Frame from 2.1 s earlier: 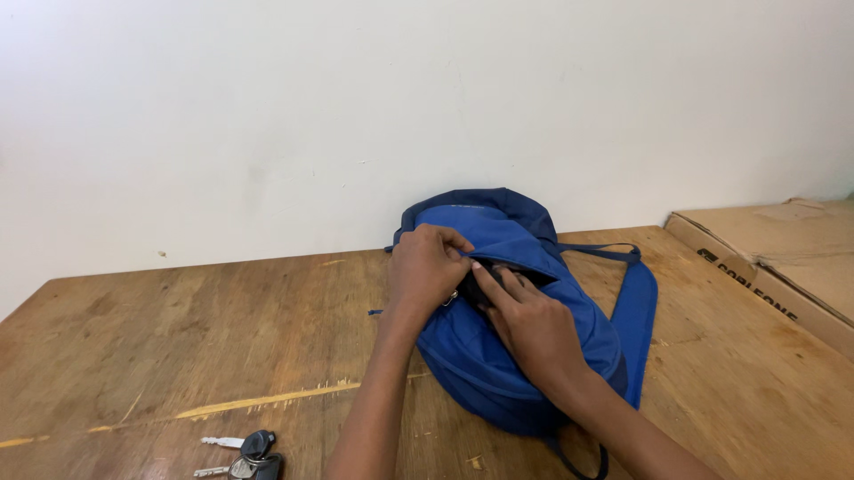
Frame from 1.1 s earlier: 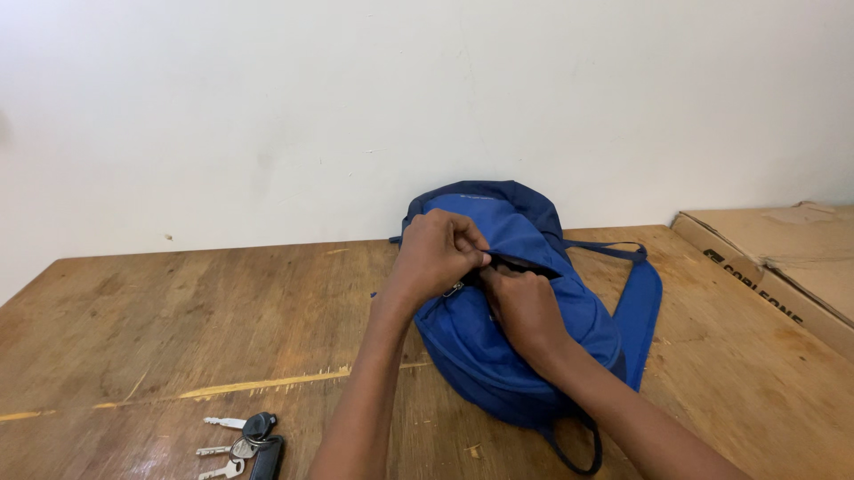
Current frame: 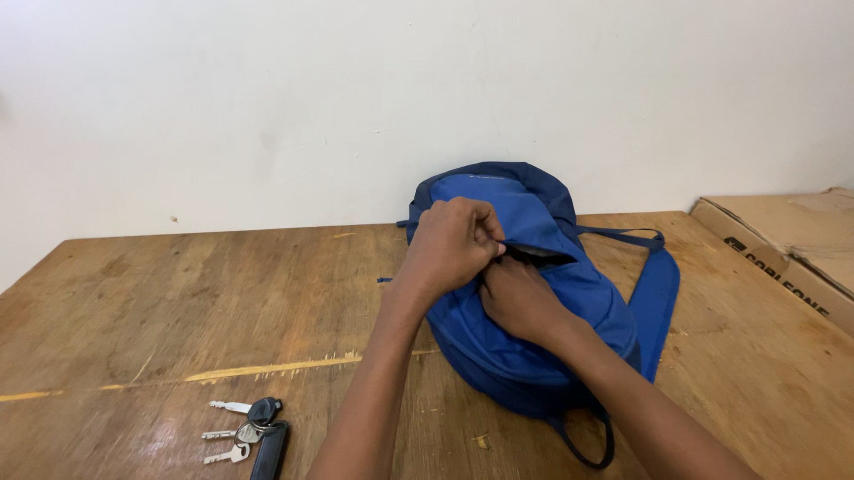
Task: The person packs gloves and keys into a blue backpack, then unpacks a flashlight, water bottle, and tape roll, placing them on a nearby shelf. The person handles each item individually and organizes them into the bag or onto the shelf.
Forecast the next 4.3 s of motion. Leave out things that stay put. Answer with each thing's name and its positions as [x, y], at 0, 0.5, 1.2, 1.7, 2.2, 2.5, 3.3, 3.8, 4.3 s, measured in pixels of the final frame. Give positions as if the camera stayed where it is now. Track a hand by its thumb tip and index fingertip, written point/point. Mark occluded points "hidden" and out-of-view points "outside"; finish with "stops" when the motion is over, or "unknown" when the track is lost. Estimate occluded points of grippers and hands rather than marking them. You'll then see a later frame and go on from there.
blue backpack: [518, 285] [520, 284] [502, 299] stops
bunch of keys with black fob: [256, 432] [256, 432] [256, 432] [256, 432] [271, 432] [309, 388] [383, 305] [390, 289] [386, 290]
left hand: [500, 248]/[494, 241] [498, 251]/[494, 246] [464, 248]/[467, 244] [272, 359]/[279, 327] [270, 371]/[272, 341] [298, 370]/[319, 334] [394, 322]/[392, 298] [375, 279]/[394, 294] [365, 273]/[384, 291]
right hand: [487, 283]/[485, 272] [494, 295]/[492, 272] [494, 324]/[483, 304] [325, 376]/[317, 365] [279, 425]/[275, 420] [315, 352]/[319, 351] [385, 260]/[386, 272] [387, 274]/[376, 254] [389, 266]/[380, 255]

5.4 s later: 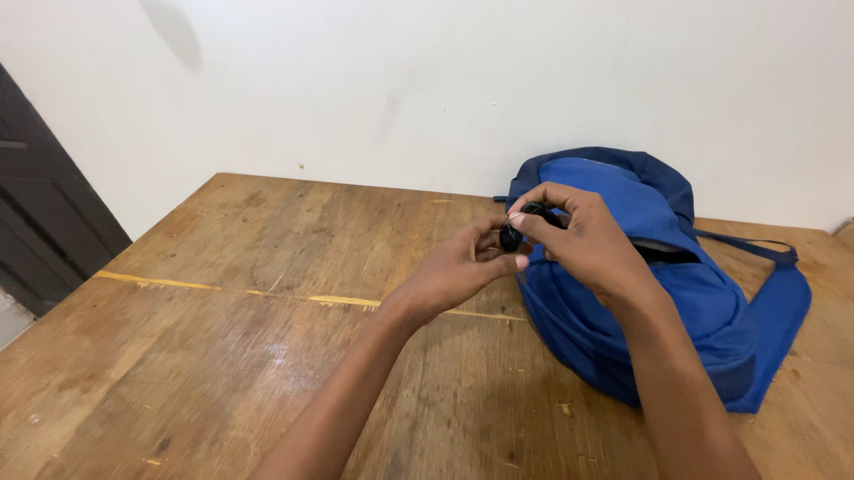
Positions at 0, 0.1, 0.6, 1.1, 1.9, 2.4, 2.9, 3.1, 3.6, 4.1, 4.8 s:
blue backpack: [624, 273] [624, 273] [624, 273] [624, 273] [638, 275] [634, 267] [666, 273] [664, 272] [658, 272] [652, 276] [647, 270]
bunch of keys with black fob: [519, 229] [523, 244] [525, 243] [493, 222] [740, 195] [748, 225] [692, 247] [681, 253] [665, 267] hidden hidden
left hand: [526, 261]/[511, 219] [514, 241]/[521, 230] [510, 222]/[529, 245] [472, 200]/[486, 234] [639, 257]/[635, 253] [633, 314]/[638, 290] [623, 271]/[639, 271] [616, 262]/[627, 274] [607, 265]/[620, 272] [604, 287]/[618, 280] [545, 263]/[541, 259]
right hand: [514, 218]/[511, 223] [520, 217]/[514, 216] [537, 208]/[524, 224] [484, 249]/[479, 193] [750, 165]/[725, 147] [729, 185]/[702, 171] [664, 265]/[640, 239] [664, 265]/[651, 232] [674, 286]/[637, 261] [669, 275]/[653, 263] [580, 279]/[575, 246]

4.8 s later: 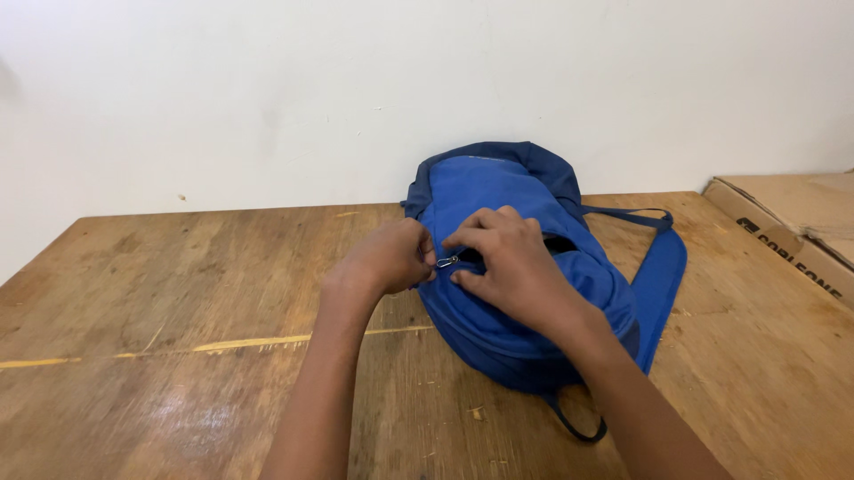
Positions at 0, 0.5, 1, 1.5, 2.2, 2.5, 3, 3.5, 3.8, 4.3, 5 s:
blue backpack: [514, 264] [506, 266] [497, 269] [504, 269] [500, 266] [502, 266] [503, 276] [508, 277] [509, 271] [456, 277] [444, 274]
left hand: [429, 270]/[425, 266] [441, 276]/[434, 248] [447, 281]/[438, 261] [476, 261]/[467, 243] [459, 259]/[450, 250] [458, 262]/[448, 255] [452, 220]/[440, 220] [463, 165]/[451, 168] [438, 155]/[421, 162] [335, 202]/[322, 218] [309, 223]/[292, 210]
right hand: [457, 281]/[448, 250] [458, 242]/[465, 238] [486, 228]/[498, 248] [506, 225]/[521, 246] [566, 219]/[575, 237] [592, 224]/[602, 238] [604, 280]/[630, 296] [609, 303]/[627, 299] [615, 267]/[629, 289] [559, 227]/[569, 240] [538, 203]/[549, 190]

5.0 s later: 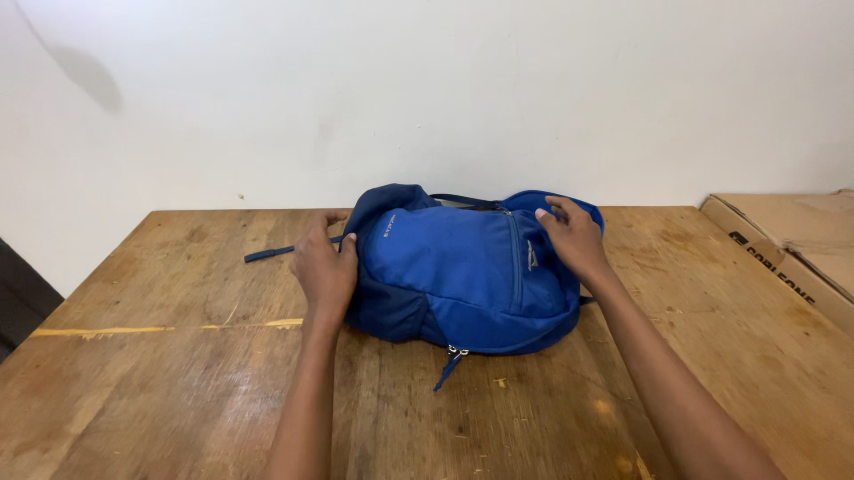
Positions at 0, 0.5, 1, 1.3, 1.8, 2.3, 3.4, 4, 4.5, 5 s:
left hand: [354, 230]/[339, 219] [450, 246]/[452, 212] [444, 326]/[451, 318] [434, 356]/[435, 347] [427, 370]/[425, 363] [444, 367]/[448, 356] [483, 365]/[463, 343] [516, 354]/[519, 342] stops
right hand: [540, 212]/[550, 200] [509, 289]/[499, 244] [473, 360]/[461, 350] [481, 376]/[450, 360] [472, 387]/[451, 369] [485, 363]/[484, 372] [558, 354]/[561, 360] [577, 347]/[585, 355] [608, 322]/[617, 335] [617, 278]/[623, 291]

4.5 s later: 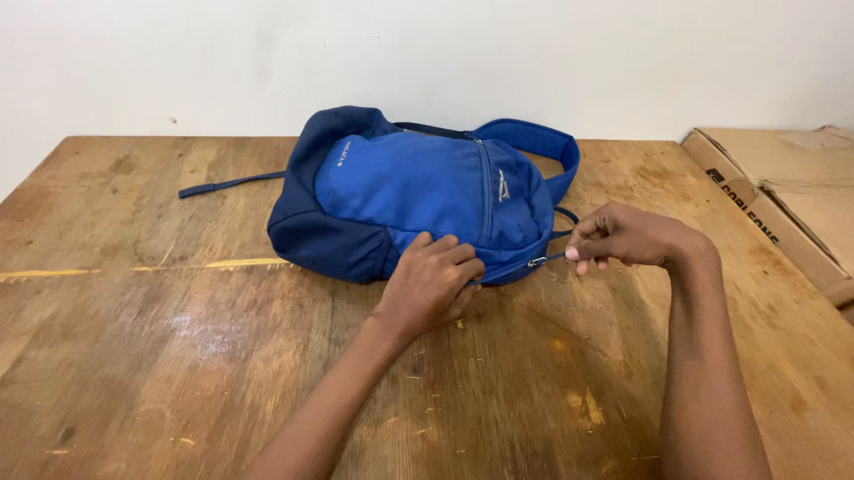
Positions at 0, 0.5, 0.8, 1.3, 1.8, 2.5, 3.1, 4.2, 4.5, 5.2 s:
blue backpack: [412, 197] [411, 200] [404, 200] [377, 185] [365, 196] [371, 206] [367, 213] [383, 223] [375, 224] [374, 228]
left hand: [475, 288]/[473, 279] [479, 288]/[475, 280] [462, 280]/[456, 267] [374, 254]/[369, 240] [467, 276]/[464, 253] [438, 305]/[433, 285] [497, 264]/[480, 251] [488, 274]/[481, 264] [483, 273]/[481, 264] [469, 281]/[472, 268]
right hand: [567, 257]/[575, 269] [579, 212]/[584, 226] [578, 224]/[581, 238] [469, 273]/[477, 285] [505, 264]/[516, 273] [527, 224]/[534, 233] [530, 230]/[535, 241] [498, 170]/[504, 178] [470, 155]/[479, 163] [442, 153]/[440, 142]

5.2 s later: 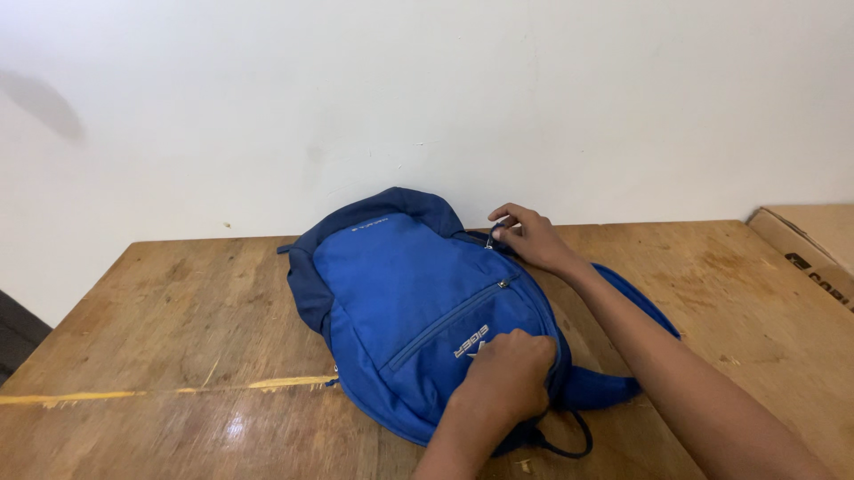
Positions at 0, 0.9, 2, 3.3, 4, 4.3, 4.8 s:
blue backpack: [427, 317] [416, 315] [415, 317] [452, 310] [429, 310] [422, 307] [442, 308]
black multi-lens flashlight: hidden [424, 333] [424, 333] [424, 333] [424, 333] [416, 323] [456, 300]
left hand: [533, 383]/[535, 368] [376, 212]/[377, 204] [361, 214]/[348, 192] [409, 268]/[398, 235] [384, 272]/[357, 238] [390, 292]/[377, 242] [396, 290]/[379, 235]
right hand: [496, 233]/[493, 221] [433, 213]/[443, 223] [390, 235]/[385, 219] [557, 304]/[537, 267] [460, 310]/[465, 291] [446, 329]/[450, 285] [489, 281]/[489, 269]

